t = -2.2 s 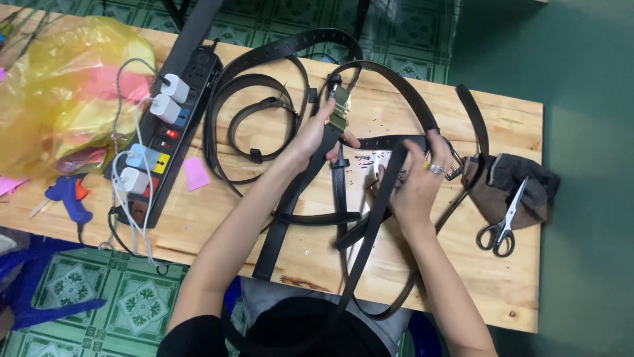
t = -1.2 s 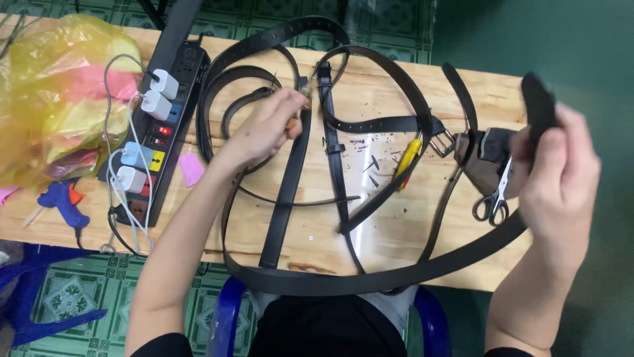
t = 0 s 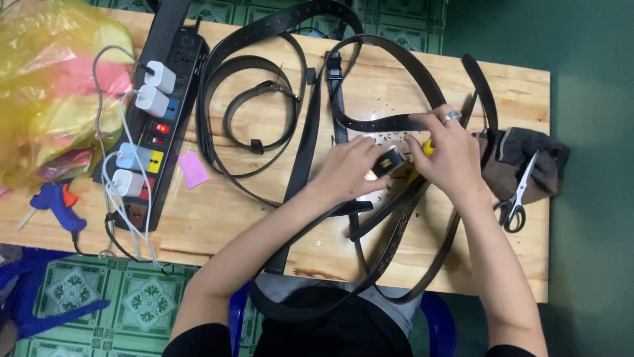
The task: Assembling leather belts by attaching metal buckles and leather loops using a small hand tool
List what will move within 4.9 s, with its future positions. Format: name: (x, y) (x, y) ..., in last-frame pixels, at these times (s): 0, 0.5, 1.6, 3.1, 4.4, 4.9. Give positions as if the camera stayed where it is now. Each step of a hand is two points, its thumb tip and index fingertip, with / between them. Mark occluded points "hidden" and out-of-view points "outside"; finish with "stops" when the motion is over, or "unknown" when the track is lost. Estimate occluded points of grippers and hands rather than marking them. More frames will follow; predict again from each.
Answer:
black belt with dark buckle: (340, 134) (340, 134) (340, 134) (340, 134) (340, 134) (358, 176)
coiled dark belt with pin buckle: (257, 146) (257, 146) (234, 131) (229, 137) (262, 144) (262, 144)
left hand: (391, 178)/(381, 151) (335, 109)/(336, 101) (276, 93)/(291, 57) (279, 94)/(271, 82) (345, 140)/(339, 127) (352, 138)/(337, 120)
right hand: (409, 140)/(413, 118) (443, 135)/(442, 126) (495, 140)/(488, 133) (492, 139)/(484, 133) (499, 142)/(490, 136) (502, 145)/(495, 143)

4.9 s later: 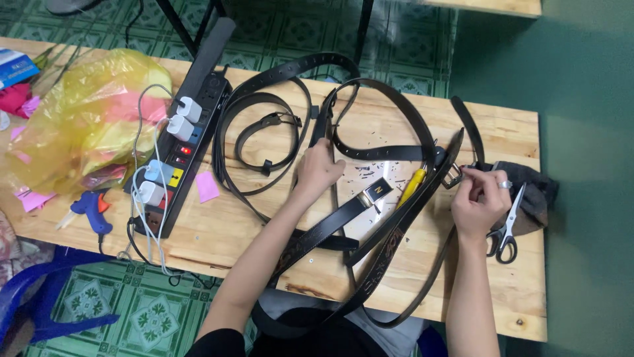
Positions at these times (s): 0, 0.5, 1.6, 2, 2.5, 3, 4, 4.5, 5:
black belt with dark buckle: (333, 188) (328, 189) (359, 168) (370, 167) (372, 158) (365, 158) (379, 176) (374, 177) (374, 182)
left hand: (342, 163)/(331, 148) (335, 158)/(346, 149) (346, 169)/(354, 155) (340, 168)/(366, 151) (342, 164)/(346, 149) (326, 191)/(329, 169) (365, 176)/(369, 172) (366, 178)/(368, 170) (360, 173)/(366, 165)
right hand: (473, 172)/(466, 170) (470, 176)/(463, 173) (368, 179)/(376, 165) (382, 176)/(393, 170) (398, 166)/(410, 161) (408, 162)/(417, 161) (368, 181)/(378, 163) (369, 180)/(374, 167) (369, 182)/(370, 170)

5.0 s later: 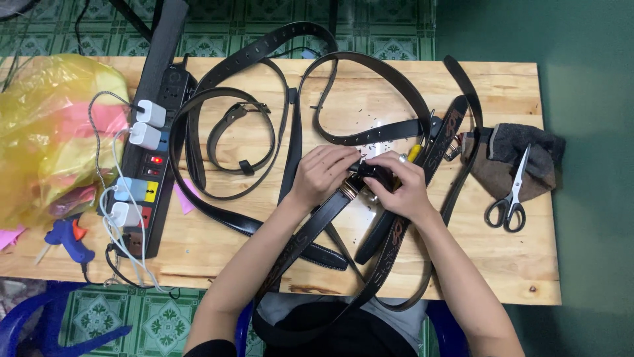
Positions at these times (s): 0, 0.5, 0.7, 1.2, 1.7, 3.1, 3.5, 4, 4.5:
left hand: (352, 165)/(358, 154) (356, 167)/(361, 159) (357, 170)/(361, 162) (359, 172)/(363, 166) (356, 168)/(359, 161) (357, 172)/(349, 168) (359, 167)/(354, 167) (353, 164)/(356, 155) (350, 166)/(357, 155)

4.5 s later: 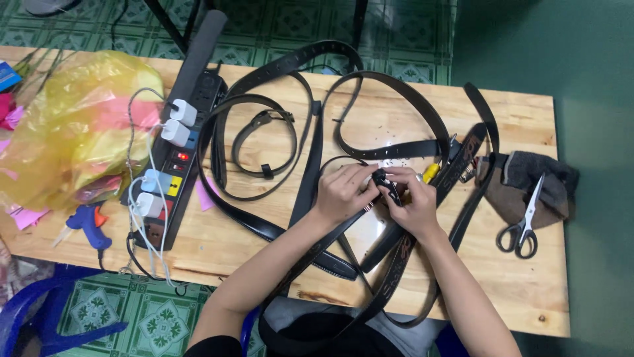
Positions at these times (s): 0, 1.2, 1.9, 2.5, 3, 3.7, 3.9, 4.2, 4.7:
left hand: (371, 177)/(379, 168) (370, 179)/(380, 170) (379, 188)/(382, 185) (378, 176)/(384, 169) (375, 178)/(376, 181) (376, 177)/(375, 182) (377, 176)/(377, 180) (376, 174)/(380, 169) (373, 176)/(387, 165)

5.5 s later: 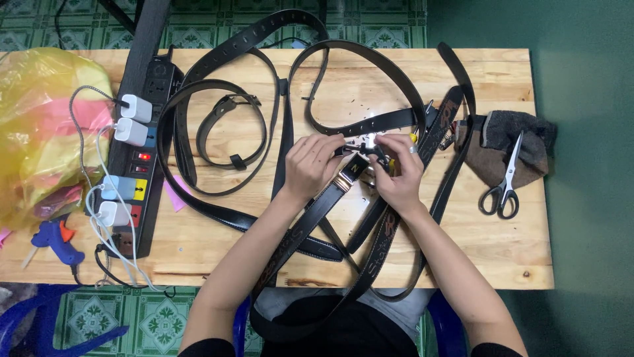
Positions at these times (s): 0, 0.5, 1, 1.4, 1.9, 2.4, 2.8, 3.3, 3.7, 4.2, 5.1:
right hand: (370, 151)/(376, 139) (366, 154)/(369, 145) (366, 154)/(370, 145) (361, 157)/(364, 148) (357, 160)/(362, 151) (358, 158)/(363, 149) (364, 154)/(366, 147) (363, 157)/(366, 148) (358, 161)/(361, 152) stops

